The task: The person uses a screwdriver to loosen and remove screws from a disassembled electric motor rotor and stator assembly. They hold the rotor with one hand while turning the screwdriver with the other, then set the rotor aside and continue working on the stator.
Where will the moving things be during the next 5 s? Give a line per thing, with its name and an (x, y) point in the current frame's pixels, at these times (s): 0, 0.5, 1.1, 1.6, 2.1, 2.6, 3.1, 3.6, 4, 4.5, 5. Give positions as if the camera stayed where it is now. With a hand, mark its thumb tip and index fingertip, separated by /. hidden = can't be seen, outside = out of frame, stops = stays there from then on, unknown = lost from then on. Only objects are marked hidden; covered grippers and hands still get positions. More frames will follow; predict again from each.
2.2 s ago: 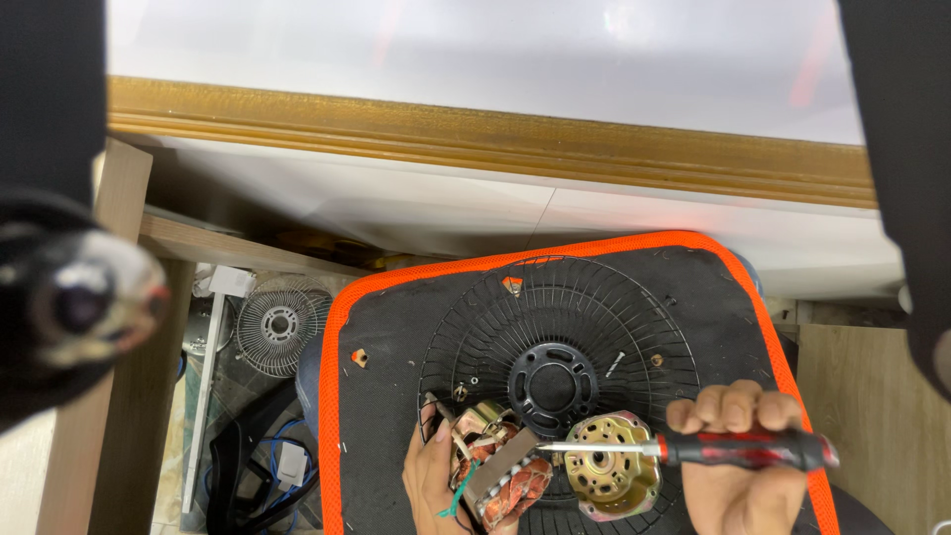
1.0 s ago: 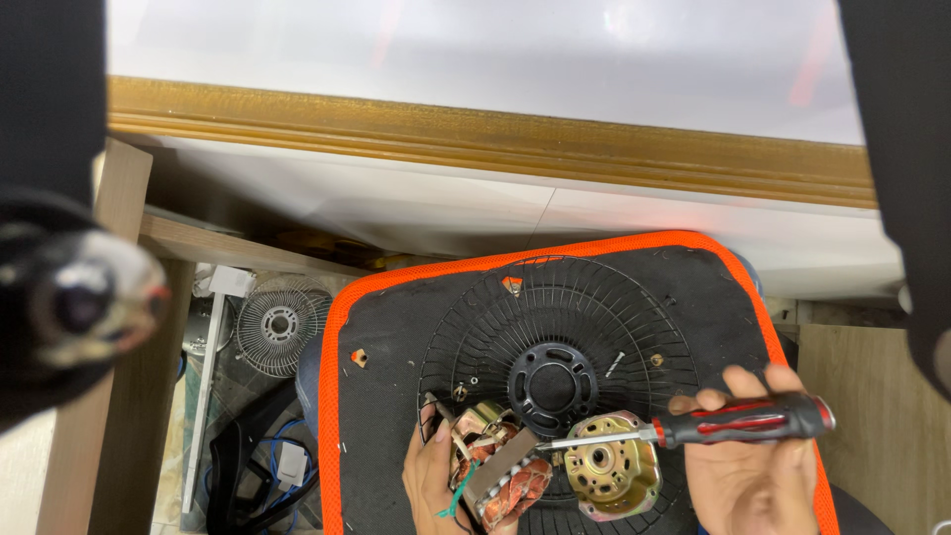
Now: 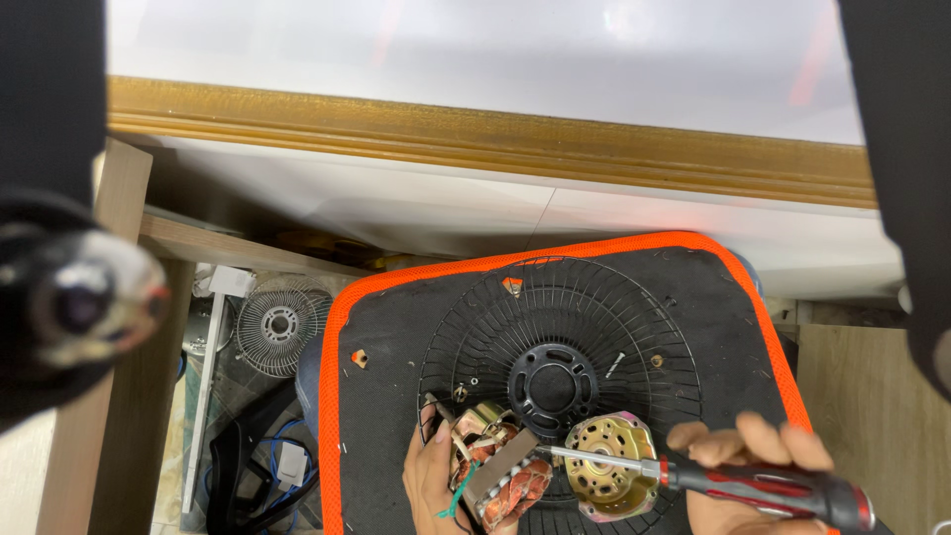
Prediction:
red and black screwdriver: (704, 479) (700, 474) (699, 444) (688, 423) (699, 448) (697, 442) (702, 457) (698, 438) (693, 428) (691, 424) (696, 438)
left hand: (500, 473)/(438, 430) (507, 481)/(442, 428) (512, 487)/(443, 424) (500, 483)/(441, 415) (502, 488)/(438, 419) (503, 477)/(443, 420) (499, 469)/(458, 424) (499, 466)/(452, 423) (512, 499)/(442, 422) (507, 499)/(440, 423) (507, 487)/(445, 429)
right hand: (817, 531)/(787, 466) (819, 521)/(805, 429) (799, 498)/(839, 421) (775, 455)/(796, 383) (765, 484)/(832, 412) (766, 475)/(827, 399) (780, 492)/(858, 436) (774, 447)/(823, 398) (775, 447)/(820, 381) (727, 439)/(821, 384) (760, 471)/(836, 404)

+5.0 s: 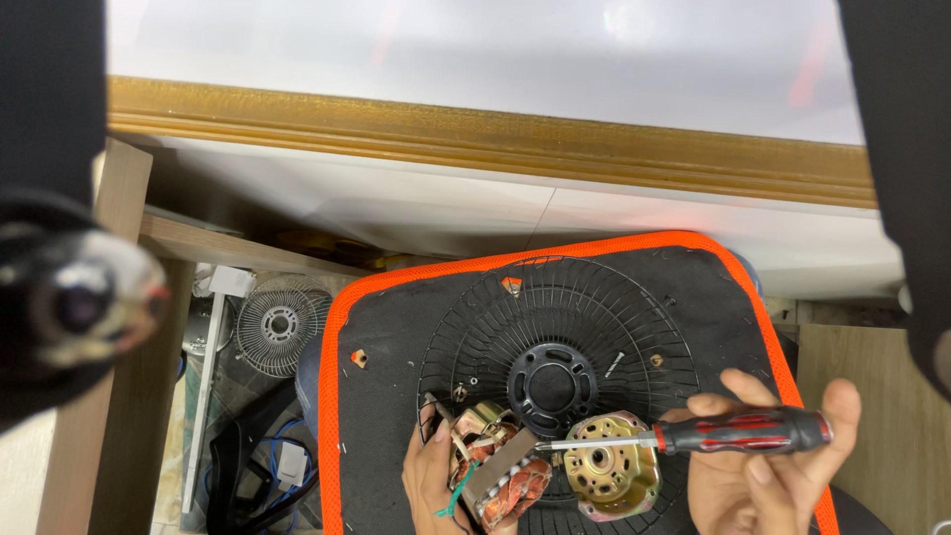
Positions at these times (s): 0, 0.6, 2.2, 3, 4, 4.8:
left hand: (507, 485)/(445, 427) (541, 497)/(439, 431) (493, 454)/(441, 411) (489, 455)/(438, 413) stops
right hand: (758, 468)/(832, 401) (738, 434)/(806, 384) (769, 450)/(805, 404) (799, 482)/(773, 422) (800, 467)/(750, 382) (772, 464)/(745, 410)

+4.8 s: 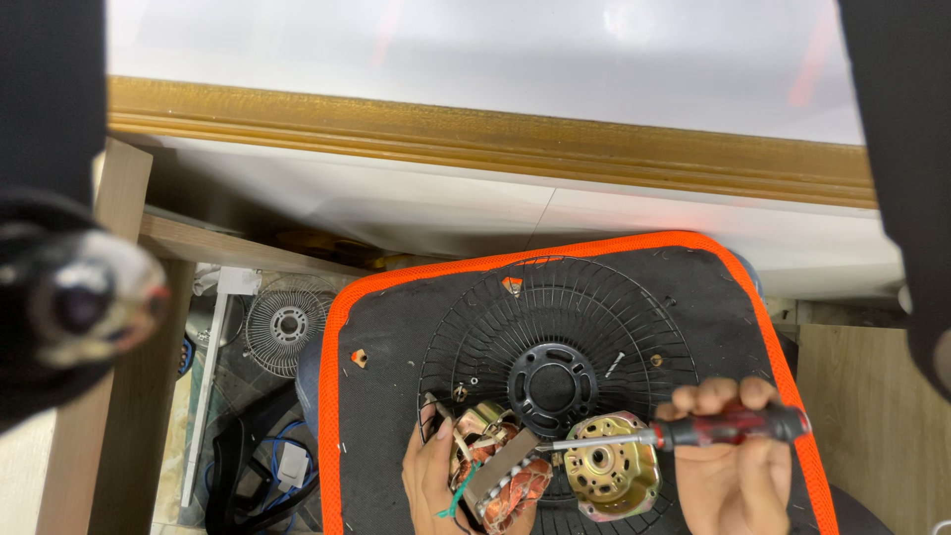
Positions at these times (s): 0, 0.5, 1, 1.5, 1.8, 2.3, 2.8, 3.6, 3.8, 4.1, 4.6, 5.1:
red and black screwdriver: (688, 432) (690, 433) (690, 439) (692, 442) (698, 439) (700, 444) (700, 443) (698, 452) (700, 457) (696, 454) (698, 451) (701, 459)
right hand: (773, 463)/(746, 409) (789, 463)/(747, 410) (782, 474)/(749, 418) (793, 468)/(743, 425) (792, 463)/(753, 406) (780, 478)/(755, 405) (803, 475)/(761, 400) (829, 504)/(756, 421) (810, 495)/(763, 399) (778, 485)/(738, 438) (777, 467)/(744, 426) (776, 488)/(750, 435)

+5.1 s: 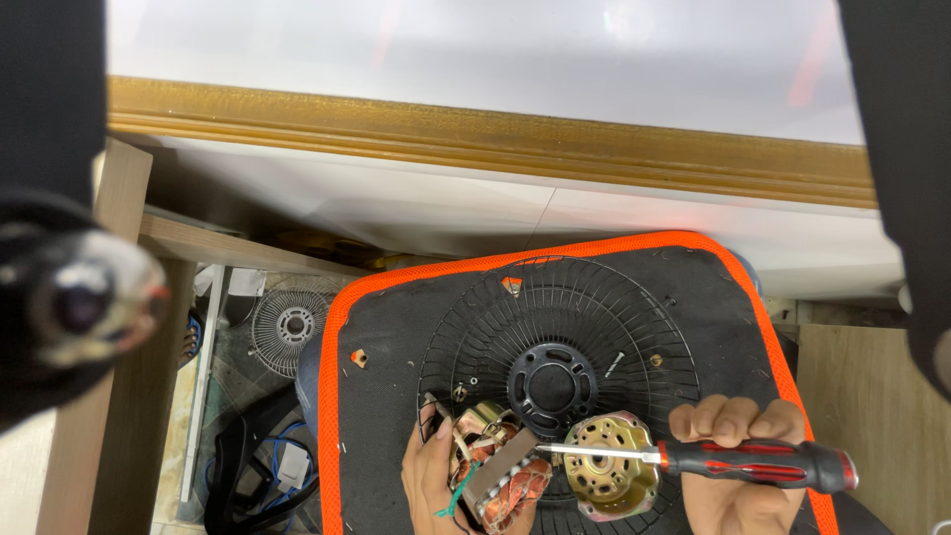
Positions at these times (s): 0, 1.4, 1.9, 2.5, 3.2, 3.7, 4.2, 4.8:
red and black screwdriver: (701, 459) (700, 440) (699, 437) (699, 443) (699, 456) (704, 471) (730, 462) (709, 442)
fan motor with copper windings: (498, 465) (498, 466) (498, 466) (497, 466) (496, 466) (497, 466) (500, 463) (549, 416)
left hand: (468, 455)/(427, 425) (467, 459)/(427, 430) (468, 460)/(429, 432) (466, 459)/(428, 430) (466, 463)/(430, 437) (468, 466)/(431, 439) (457, 442)/(444, 423) (519, 467)/(506, 431)
right hand: (777, 488)/(751, 435) (787, 464)/(754, 398) (790, 465)/(754, 383) (784, 482)/(752, 415) (769, 480)/(734, 439) (786, 526)/(767, 454) (803, 459)/(749, 454) (786, 460)/(771, 422)

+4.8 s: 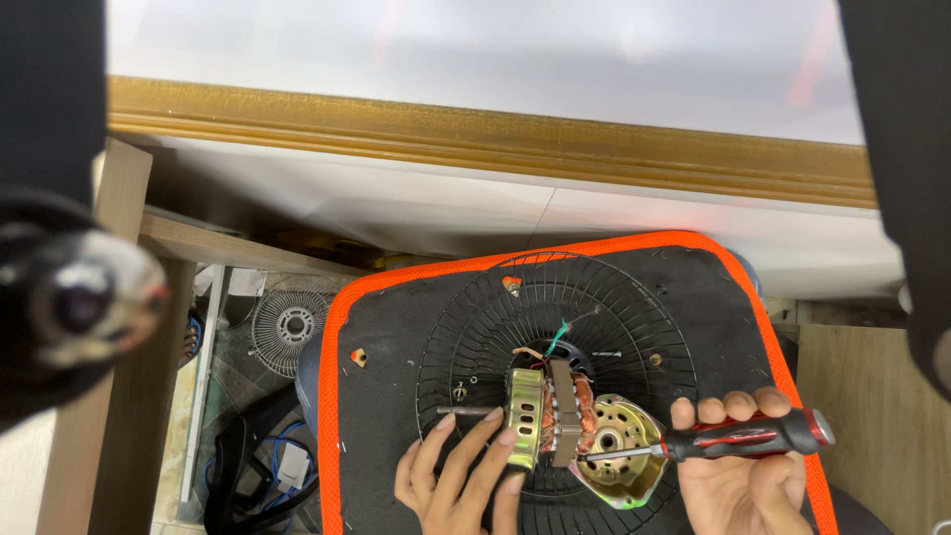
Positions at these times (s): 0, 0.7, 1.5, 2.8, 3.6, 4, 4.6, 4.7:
red and black screwdriver: (707, 441) (707, 440) (730, 431) (693, 504) (682, 448) (682, 465) (688, 484) (688, 483)
fan motor with copper windings: (548, 416) (541, 419) (534, 426) (513, 429) stops
left hand: (519, 467)/(505, 431) (578, 461)/(488, 422) (558, 456)/(464, 409) (531, 470)/(460, 422) stops
right hand: (784, 459)/(769, 421) (792, 447)/(762, 412) (824, 458)/(796, 422) (789, 527)/(802, 499) (788, 489)/(763, 406) (810, 505)/(747, 406) (811, 525)/(774, 427) (819, 525)/(782, 418)

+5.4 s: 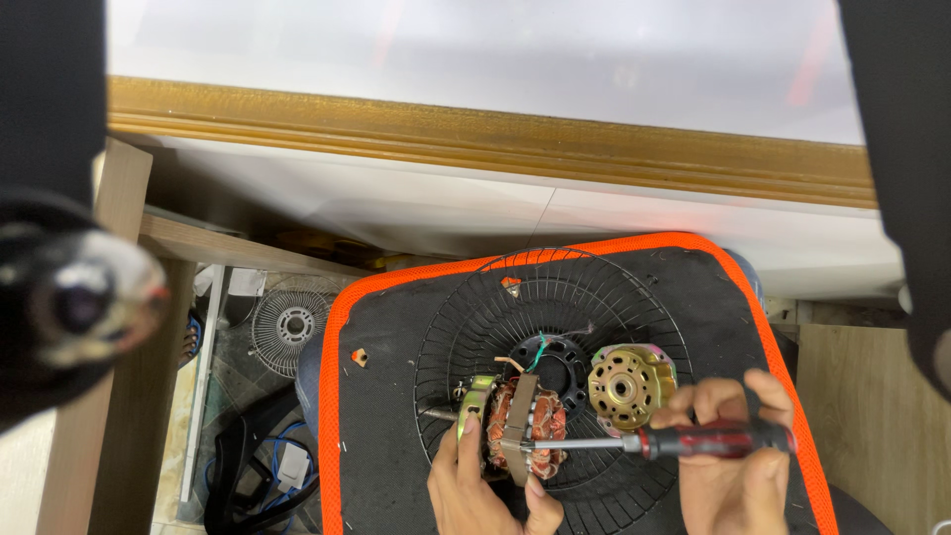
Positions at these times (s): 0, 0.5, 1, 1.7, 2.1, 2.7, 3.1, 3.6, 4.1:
red and black screwdriver: (675, 441) (678, 448) (674, 441) (679, 449) (682, 445) (683, 462) (682, 460) (687, 459) (691, 457)
left hand: (533, 468)/(462, 420) (531, 469)/(461, 422) (532, 470)/(459, 421) (532, 468)/(462, 421) (531, 477)/(511, 421) (537, 467)/(494, 421) (538, 470)/(490, 416) (543, 463)/(495, 419) (541, 465)/(497, 420)
right hand: (768, 468)/(755, 394) (773, 479)/(794, 404) (766, 451)/(783, 397) (754, 449)/(779, 415) (752, 463)/(780, 417) (721, 486)/(798, 424) (754, 487)/(807, 426) (778, 493)/(763, 446) (788, 485)/(760, 417)

